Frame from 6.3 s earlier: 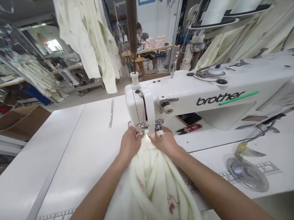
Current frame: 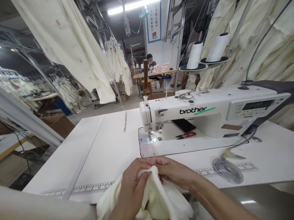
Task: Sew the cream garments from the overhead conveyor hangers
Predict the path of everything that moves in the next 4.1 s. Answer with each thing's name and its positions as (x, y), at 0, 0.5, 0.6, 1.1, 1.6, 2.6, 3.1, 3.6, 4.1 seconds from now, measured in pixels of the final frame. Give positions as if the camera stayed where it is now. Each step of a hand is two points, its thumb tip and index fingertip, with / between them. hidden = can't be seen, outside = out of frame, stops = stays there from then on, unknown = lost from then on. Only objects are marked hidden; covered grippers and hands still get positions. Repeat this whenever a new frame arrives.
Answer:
cream printed garment: (154, 199) (150, 191) (151, 190) (151, 175) (155, 174) (154, 169) (154, 175) (156, 174) (155, 168)
left hand: (146, 168)/(151, 170) (147, 159)/(145, 149) (149, 158)/(149, 153) (151, 141)/(149, 143) (148, 138)/(149, 139) (147, 137)/(148, 138) stops
right hand: (148, 164)/(151, 171) (153, 160)/(152, 169) (154, 157)/(152, 165) (155, 141)/(156, 145) (156, 138)/(156, 140) (159, 137)/(158, 139) (157, 135)/(157, 137) (156, 133)/(157, 135) (160, 130)/(158, 134)

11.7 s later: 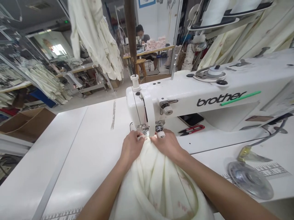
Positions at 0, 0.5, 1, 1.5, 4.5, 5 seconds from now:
cream printed garment: (158, 185) (154, 174) (157, 185) (159, 186) hidden hidden

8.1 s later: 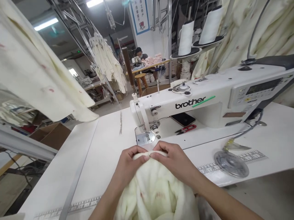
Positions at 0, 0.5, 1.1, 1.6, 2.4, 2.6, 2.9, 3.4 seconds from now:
cream printed garment: (155, 191) (153, 174) (155, 169) (154, 166) (156, 172) (156, 173) (155, 171) (153, 172)
left hand: (149, 154)/(147, 155) (144, 137)/(146, 139) (145, 137)/(146, 139) (144, 137)/(145, 138) (144, 135)/(145, 134) (143, 135)/(145, 134) (144, 134)/(144, 133) (145, 135)/(145, 136)
right hand: (152, 151)/(155, 156) (150, 136)/(153, 139) (152, 134)/(154, 138) (156, 137)/(155, 139) (154, 134)/(154, 137) (154, 134)/(154, 137) (156, 132)/(156, 136) (158, 130)/(156, 135)

